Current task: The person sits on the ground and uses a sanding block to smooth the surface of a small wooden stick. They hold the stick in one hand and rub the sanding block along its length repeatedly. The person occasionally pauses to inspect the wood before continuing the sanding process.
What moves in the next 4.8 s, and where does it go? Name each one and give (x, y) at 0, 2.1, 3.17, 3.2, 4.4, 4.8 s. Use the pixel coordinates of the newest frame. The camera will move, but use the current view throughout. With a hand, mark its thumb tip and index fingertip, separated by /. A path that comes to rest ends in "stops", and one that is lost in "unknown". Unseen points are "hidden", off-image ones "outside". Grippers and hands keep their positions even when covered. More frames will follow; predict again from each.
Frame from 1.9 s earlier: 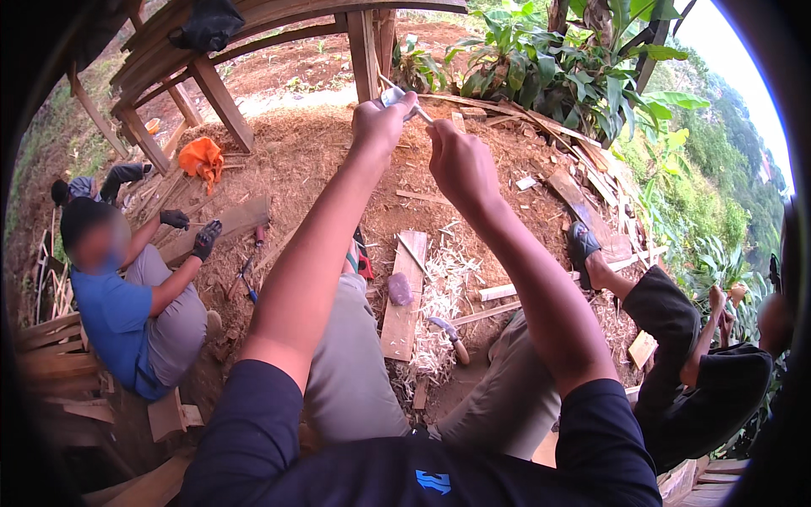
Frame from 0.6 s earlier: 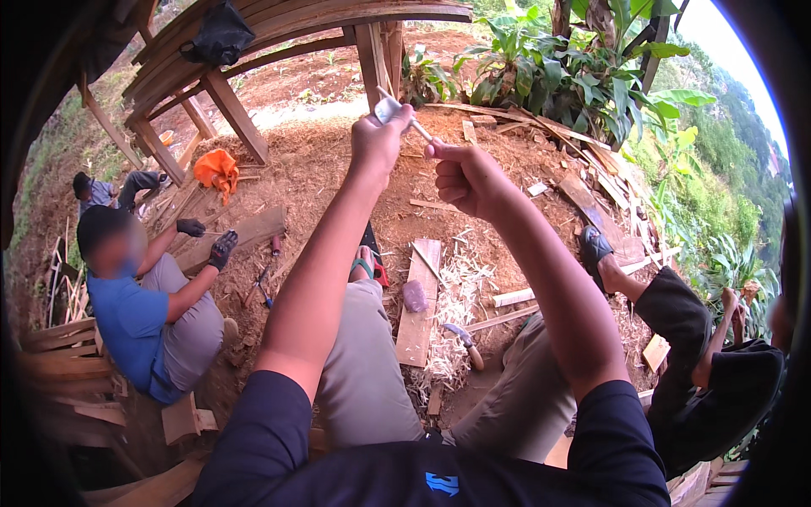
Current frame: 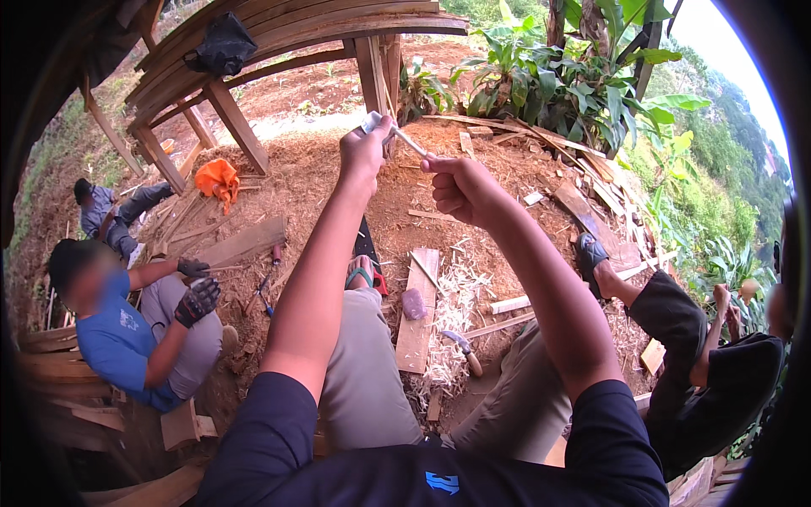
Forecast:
thin wooden stick: (403, 137) (400, 290) (403, 296) (403, 297) (397, 286) (401, 291)
small folded piece of sandpaper: (373, 123) (399, 298) (399, 304) (394, 300) (384, 288) (381, 285)
left hand: (391, 119)/(393, 128) (408, 294)/(411, 302) (405, 295)/(407, 302) (403, 294)/(405, 300) (389, 281)/(393, 286) (389, 280)/(394, 285)
right hand: (433, 157)/(428, 165) (420, 305)/(418, 320) (419, 315)/(421, 315) (419, 314)/(420, 314) (416, 308)/(419, 310) (415, 307)/(411, 314)

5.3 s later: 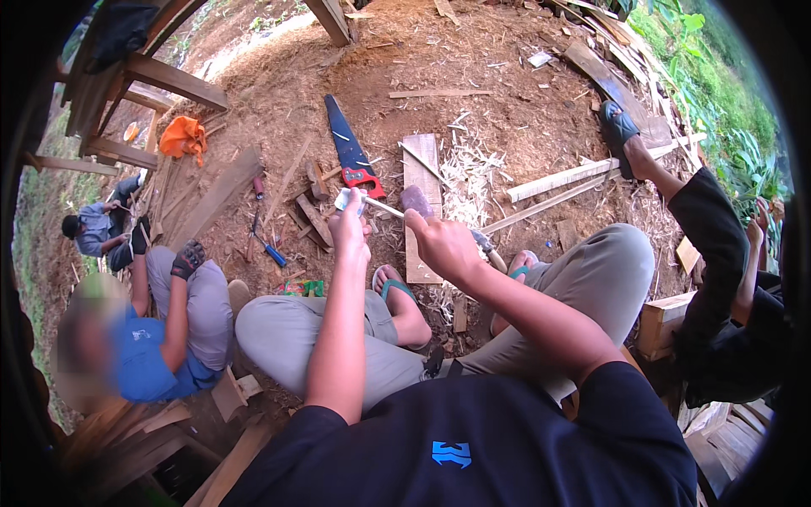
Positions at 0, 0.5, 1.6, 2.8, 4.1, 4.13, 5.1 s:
thin wooden stick: (384, 208) (391, 201) (387, 206) (384, 206) (392, 193) stops
small folded piece of sandpaper: (347, 200) (385, 207) (350, 197) (345, 196) (378, 197) stops
left hand: (357, 189)/(368, 196) (392, 196)/(399, 202) (354, 182)/(365, 187) (344, 184)/(356, 185) (387, 186)/(397, 188) stops
right hand: (423, 228)/(419, 222) (426, 223)/(426, 220) (407, 220)/(408, 222) (405, 217)/(396, 231) (417, 210)/(418, 216) (418, 212)/(421, 216) (414, 210)/(413, 221)

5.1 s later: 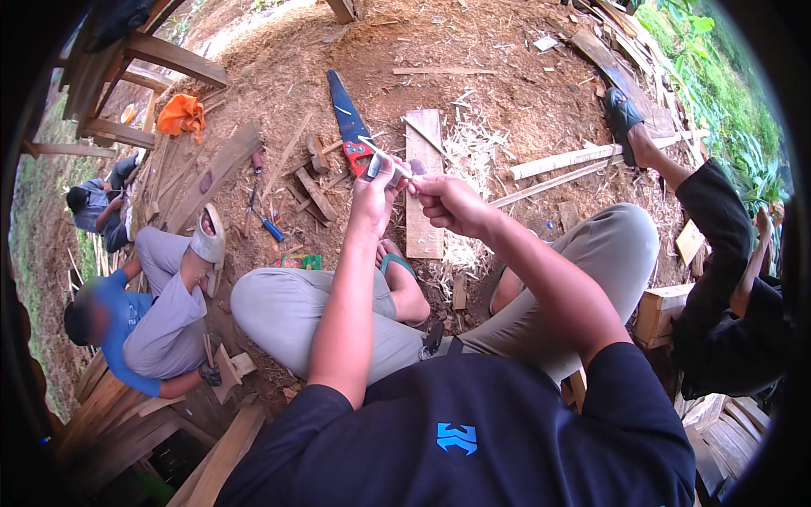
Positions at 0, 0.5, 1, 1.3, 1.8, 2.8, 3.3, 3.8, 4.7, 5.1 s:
thin wooden stick: (394, 165) (392, 167) (395, 172) (391, 164) (391, 165) (393, 191) (421, 167) (452, 156) (448, 151) (446, 158)
small folded piece of sandpaper: (381, 167) (384, 176) (387, 178) (385, 172) (380, 170) (322, 177) (371, 170) (402, 176) stops
left hand: (389, 160)/(400, 162) (389, 162)/(398, 164) (393, 167)/(400, 170) (395, 159)/(401, 163) (390, 159)/(395, 162) (315, 163)/(323, 164) (372, 164)/(380, 166) (405, 168)/(411, 170) (439, 181)/(430, 180) (431, 178)/(423, 177)
right hand: (417, 180)/(416, 191) (413, 177)/(414, 188) (420, 186)/(423, 186) (418, 177)/(420, 186) (411, 176)/(401, 190) (412, 200)/(408, 216) (435, 171)/(424, 179) (452, 146)/(443, 141) (441, 155)/(440, 150) (442, 150)/(444, 159)

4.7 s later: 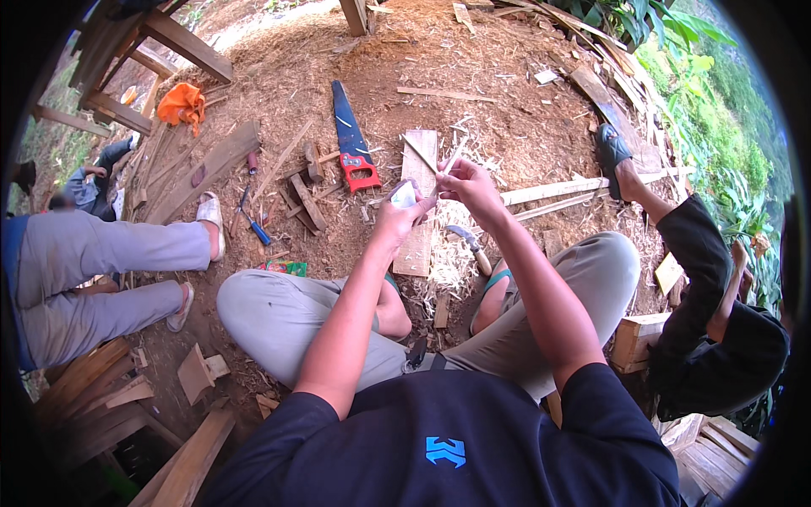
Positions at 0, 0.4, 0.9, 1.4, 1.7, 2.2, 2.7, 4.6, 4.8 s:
thin wooden stick: (446, 171) (443, 178) (497, 149) (448, 161) (453, 157) (490, 173) (456, 208) (498, 219) (499, 222)
thin wooden stick: (421, 156) (421, 156) (421, 156) (424, 156) (424, 152) hidden hidden (481, 234) (481, 238)
small folded piece of sandpaper: (403, 195) (399, 193) (371, 191) (421, 218) (405, 234) stops
left hand: (434, 200)/(425, 198) (426, 196)/(419, 194) (393, 186)/(390, 188) (430, 217)/(414, 215) (409, 212)/(388, 220) (472, 214)/(481, 222) (454, 226)/(461, 237) (486, 243)/(493, 246) (486, 244)/(493, 246)
right hand: (439, 175)/(438, 170) (440, 170)/(441, 179) (483, 147)/(479, 157) (439, 177)/(450, 179) (448, 167)/(454, 169) (478, 186)/(484, 185) (453, 206)/(457, 215) (506, 208)/(508, 189) (503, 218)/(507, 203)

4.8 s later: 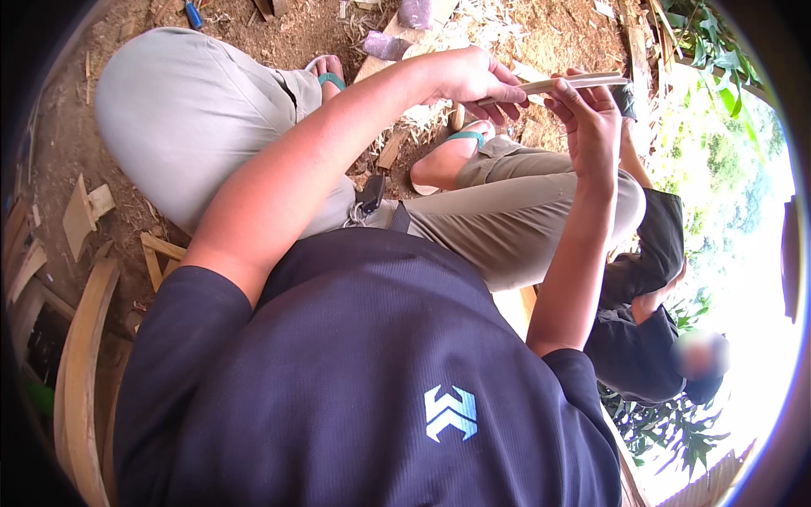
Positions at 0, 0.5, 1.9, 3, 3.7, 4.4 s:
thin wooden stick: (551, 85) (573, 63) (557, 41) (495, 41) (492, 39) (571, 35)
thin wooden stick: (554, 89) (578, 71) (554, 50) (495, 48) (491, 42) (570, 35)
left hand: (528, 97)/(523, 103) (504, 33)/(503, 32) outside outside outside outside
right hand: (563, 84)/(567, 73) (575, 59)/(580, 59) (568, 44)/(569, 39) (490, 41)/(488, 37) (485, 37)/(484, 33) (580, 37)/(582, 31)

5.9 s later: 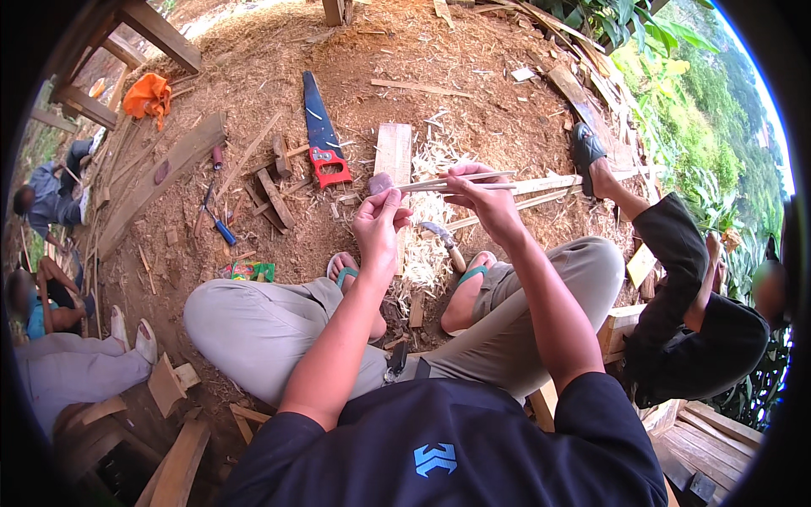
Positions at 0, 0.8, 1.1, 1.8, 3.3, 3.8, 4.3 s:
thin wooden stick: (454, 180) (406, 198) hidden hidden hidden hidden (396, 192)
thin wooden stick: (456, 188) (407, 205) hidden hidden hidden hidden (393, 197)
left hand: (393, 192)/(393, 193) (372, 187)/(368, 178) (398, 207)/(396, 189) (415, 208)/(412, 202) (403, 211)/(395, 203) (397, 204)/(391, 198) (384, 174)/(389, 177)
right hand: (454, 178)/(451, 174) (405, 209)/(402, 205) (398, 207)/(395, 201) (399, 211)/(397, 203) (400, 211)/(394, 210) (395, 210)/(392, 205) (414, 214)/(409, 207)

